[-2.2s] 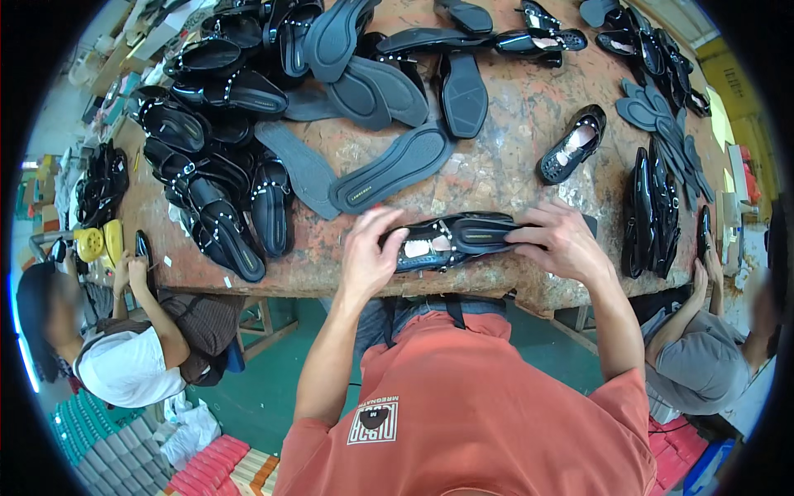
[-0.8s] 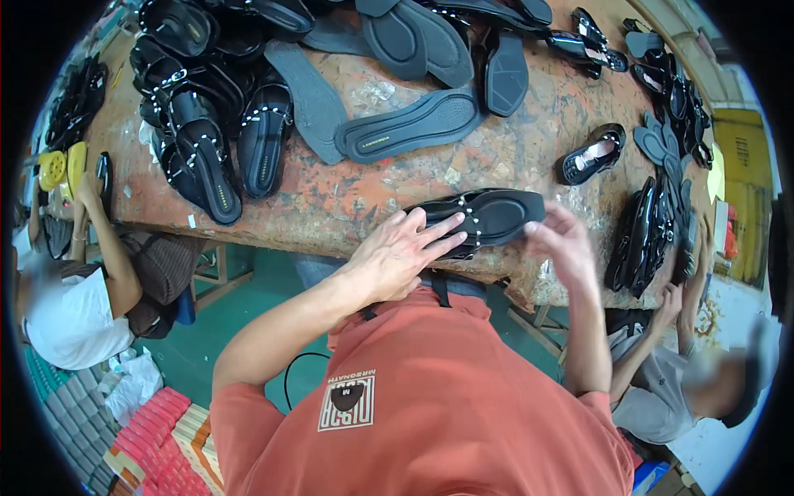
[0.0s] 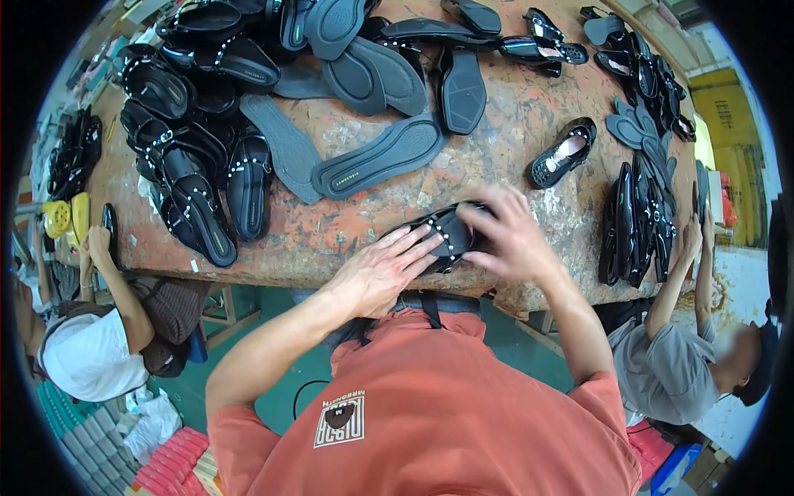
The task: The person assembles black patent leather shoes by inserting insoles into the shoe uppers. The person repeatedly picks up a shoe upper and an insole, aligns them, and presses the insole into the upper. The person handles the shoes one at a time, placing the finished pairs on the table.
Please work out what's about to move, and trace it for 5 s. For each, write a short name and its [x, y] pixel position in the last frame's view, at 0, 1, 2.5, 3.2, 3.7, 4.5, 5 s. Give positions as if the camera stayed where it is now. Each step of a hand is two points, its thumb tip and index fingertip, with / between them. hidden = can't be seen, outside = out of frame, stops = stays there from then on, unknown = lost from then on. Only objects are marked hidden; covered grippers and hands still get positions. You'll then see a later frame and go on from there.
black patent studded shoe: [444, 238] [482, 211] hidden hidden hidden hidden hidden
black patent studded shoe: [462, 89] [462, 89] [486, 86] [384, 240] [429, 240] [431, 241] [438, 244]
dark grey insole: [378, 157] [378, 157] [497, 215] [513, 214] [460, 228] [431, 242] [450, 239]
left hand: [397, 289]/[437, 250] [451, 234]/[489, 175] [462, 118]/[493, 91] [350, 231]/[344, 210] [374, 223]/[373, 209] [368, 251]/[358, 244] [391, 289]/[430, 258]
right hand: [469, 255]/[463, 205] [493, 251]/[494, 235] [485, 246]/[519, 222] [501, 242]/[526, 222] [475, 247]/[457, 235] [434, 258]/[419, 249] [481, 261]/[482, 251]

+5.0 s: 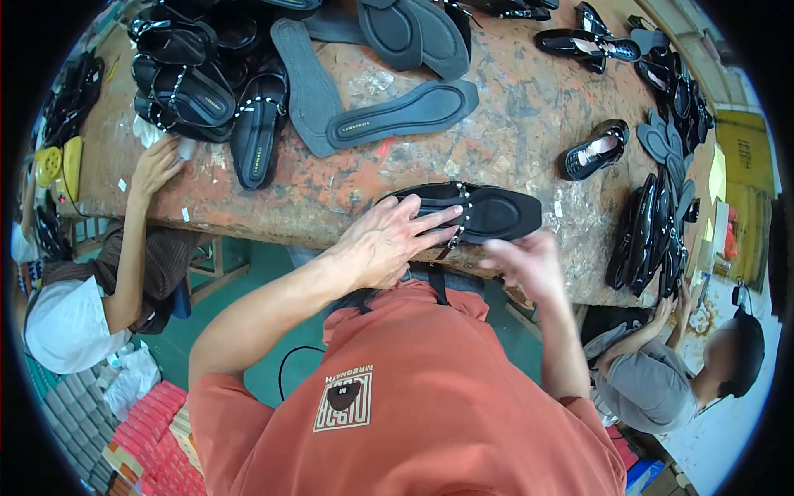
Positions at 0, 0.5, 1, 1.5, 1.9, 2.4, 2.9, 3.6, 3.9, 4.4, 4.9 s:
black patent studded shoe: [457, 217] [461, 204] [458, 208] [467, 212] [514, 204] [275, 76] hidden hidden hidden hidden hidden
black patent studded shoe: [454, 20] [454, 20] [454, 20] [454, 20] [454, 20] [454, 20] outside [428, 215] [434, 213] [437, 214] [441, 217]
dark grey insole: [469, 213] [463, 205] [467, 207] [479, 213] [407, 161] [243, 74] hidden hidden hidden hidden hidden
dark grey insole: [403, 114] [403, 114] [403, 114] [403, 114] [403, 114] [403, 114] [415, 153] [514, 214] [463, 214] [437, 219] [441, 221]
left hand: [399, 258]/[446, 231] [402, 254]/[435, 224] [399, 253]/[453, 225] [432, 248]/[477, 210] [489, 226]/[548, 163] [236, 125]/[188, 128] [487, 51]/[476, 32] [395, 251]/[406, 239] [366, 232]/[350, 204] [367, 234]/[361, 214] [393, 237]/[389, 201]
right hand: [499, 241]/[499, 231] [472, 226]/[478, 227] [482, 247]/[501, 177] [475, 246]/[496, 171] [501, 255]/[498, 222] [467, 181]/[464, 124] [425, 166]/[430, 136] [524, 245]/[536, 225] [474, 236]/[466, 220] [439, 234]/[428, 224] [456, 241]/[454, 203]

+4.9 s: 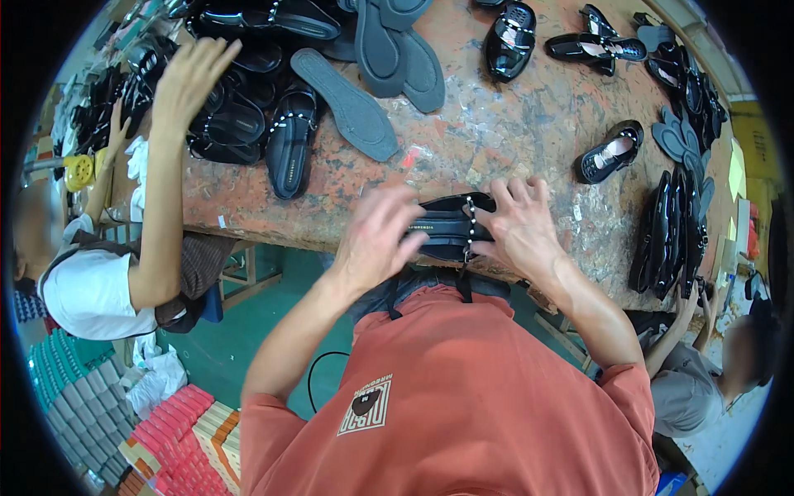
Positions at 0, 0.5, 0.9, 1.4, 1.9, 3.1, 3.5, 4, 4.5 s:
black patent studded shoe: [465, 226] [483, 222] [473, 224] [479, 226] [551, 213] hidden hidden hidden hidden
black patent studded shoe: [510, 41] [510, 41] [510, 41] [510, 41] [510, 41] [501, 40] [467, 216] stops
dark grey insole: [346, 104] [346, 104] [346, 104] [346, 104] [346, 104] [521, 213] [564, 204] [522, 217] [473, 218]
left hand: [420, 245]/[416, 210] [419, 272]/[451, 248] [424, 266]/[470, 230] [472, 263]/[505, 228] [535, 226]/[597, 188] [485, 64]/[497, 47] [511, 250]/[491, 214] [399, 226]/[392, 211] [400, 237]/[397, 217]
right hand: [481, 248]/[478, 212] [470, 250]/[470, 228] [500, 256]/[506, 198] [502, 252]/[517, 181] [542, 257]/[531, 223] [515, 246]/[535, 227] [550, 227]/[578, 219] [525, 240]/[516, 226] [479, 235]/[468, 227]

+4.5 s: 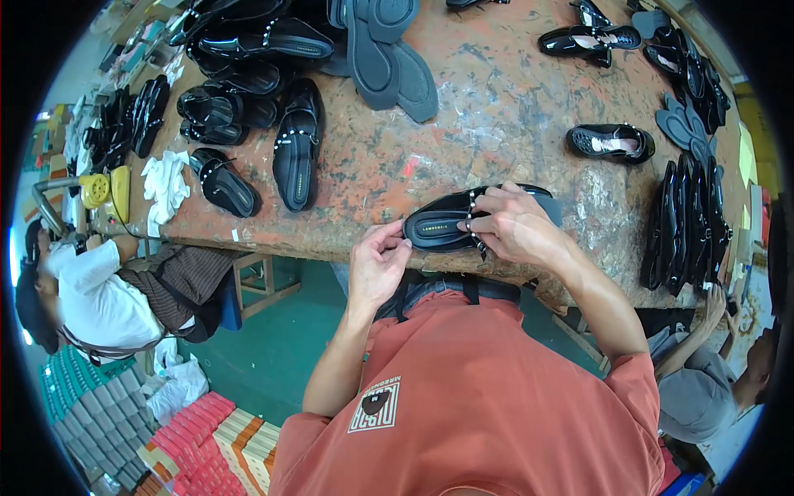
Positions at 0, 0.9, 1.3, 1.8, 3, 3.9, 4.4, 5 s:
black patent studded shoe: [474, 218] [493, 222] [494, 213] [499, 221] [324, 159] [395, 9] stops
black patent studded shoe: [609, 143] [609, 143] [609, 143] [609, 143] [609, 143] [609, 143] [609, 143] [463, 216]
dark grey insole: [478, 221] [501, 219] [498, 211] [498, 221] [312, 168] [392, 13] stops
dark grey insole: hidden hidden hidden hidden hidden [481, 146] [550, 250] [575, 226]
dark grey insole: hidden hidden hidden hidden hidden [443, 144] [444, 101] [444, 101]
left hand: [406, 243]/[403, 223] [437, 261]/[478, 233] [451, 265]/[481, 228] [485, 264]/[518, 220] [284, 227]/[262, 231] [483, 205]/[483, 158] [565, 127]/[563, 101] [397, 225]/[406, 217]
right hand: [483, 238]/[472, 230] [511, 244]/[519, 224] [501, 235]/[504, 229] [519, 246]/[522, 173] [465, 132]/[457, 94] [499, 131]/[512, 105] [567, 237]/[556, 223] [560, 247]/[588, 235]

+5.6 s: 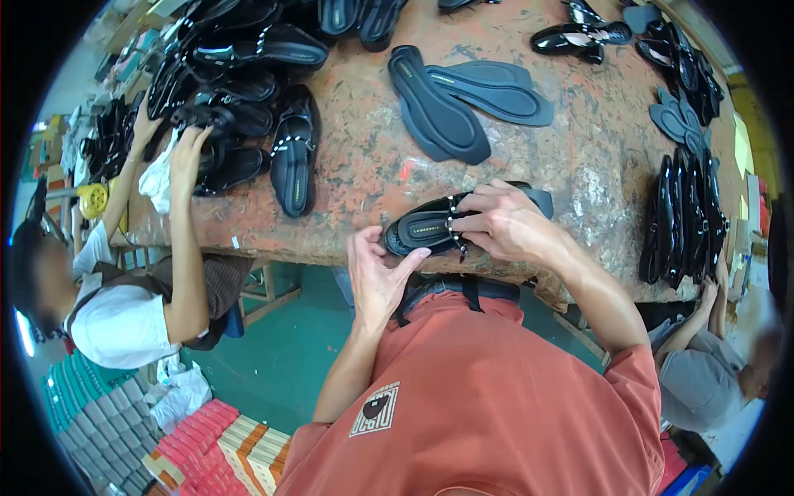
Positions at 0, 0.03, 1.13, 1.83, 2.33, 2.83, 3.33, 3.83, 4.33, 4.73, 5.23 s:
black patent studded shoe: [457, 223] [455, 225] [462, 223] [461, 211] [465, 220] [451, 211] [475, 209] [206, 182] stops
black patent studded shoe: [464, 4] [464, 4] [464, 4] [464, 4] [464, 4] [464, 4] [464, 4] [464, 4] [464, 4] outside [408, 195]
dark grey insole: [471, 219] [467, 221] [465, 218] [463, 214] [469, 219] [441, 215] [298, 186] [211, 175] stops
dark grey insole: [437, 105] [437, 105] [437, 105] [437, 105] [437, 105] [437, 105] [437, 105] [434, 98] [579, 179] [563, 184] [573, 180]
left hand: [422, 255]/[378, 233] [423, 255]/[381, 234] [421, 279]/[440, 238] [436, 266]/[457, 233] [467, 266]/[494, 214] [428, 244]/[421, 185] [442, 230]/[434, 179] [293, 165]/[267, 158] [444, 66]/[440, 46] [402, 8]/[420, 9] [404, 258]/[400, 250]
right hand: [471, 239]/[460, 229] [469, 240]/[458, 230] [514, 211]/[515, 185] [479, 232]/[479, 223] [497, 242]/[493, 163] [494, 239]/[488, 183] [507, 243]/[482, 207] [413, 111]/[416, 89] [580, 184]/[591, 175] [549, 210]/[578, 200] [559, 205]/[581, 190]

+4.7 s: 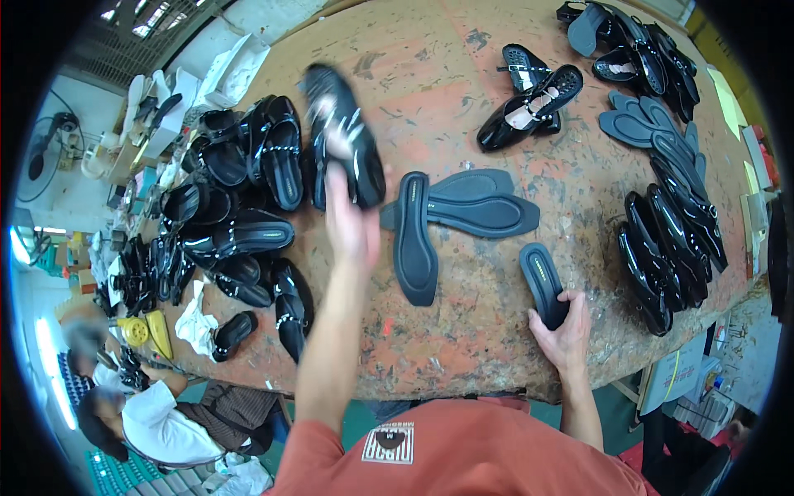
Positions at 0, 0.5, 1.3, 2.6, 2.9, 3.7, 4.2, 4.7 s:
black patent studded shoe: [345, 136] [394, 347] [435, 364] [445, 363] [449, 355] [451, 354] [444, 363] [493, 365]
dark grey insole: [545, 288] [552, 284] [465, 352] [464, 347] [460, 346] [455, 348] [437, 363] hidden
left hand: [336, 169]/[358, 152] [402, 396]/[396, 391] [409, 385]/[389, 365] [431, 397]/[450, 360] [440, 388]/[456, 355] [459, 390]/[473, 345] [425, 388]/[412, 351] [469, 391]/[483, 367]
right hand: [535, 316]/[563, 299] [543, 311]/[564, 289] [479, 363]/[462, 357] [476, 360]/[480, 350] [476, 359]/[471, 346] [490, 359]/[469, 299] [489, 364]/[470, 320] [521, 364]/[491, 341]

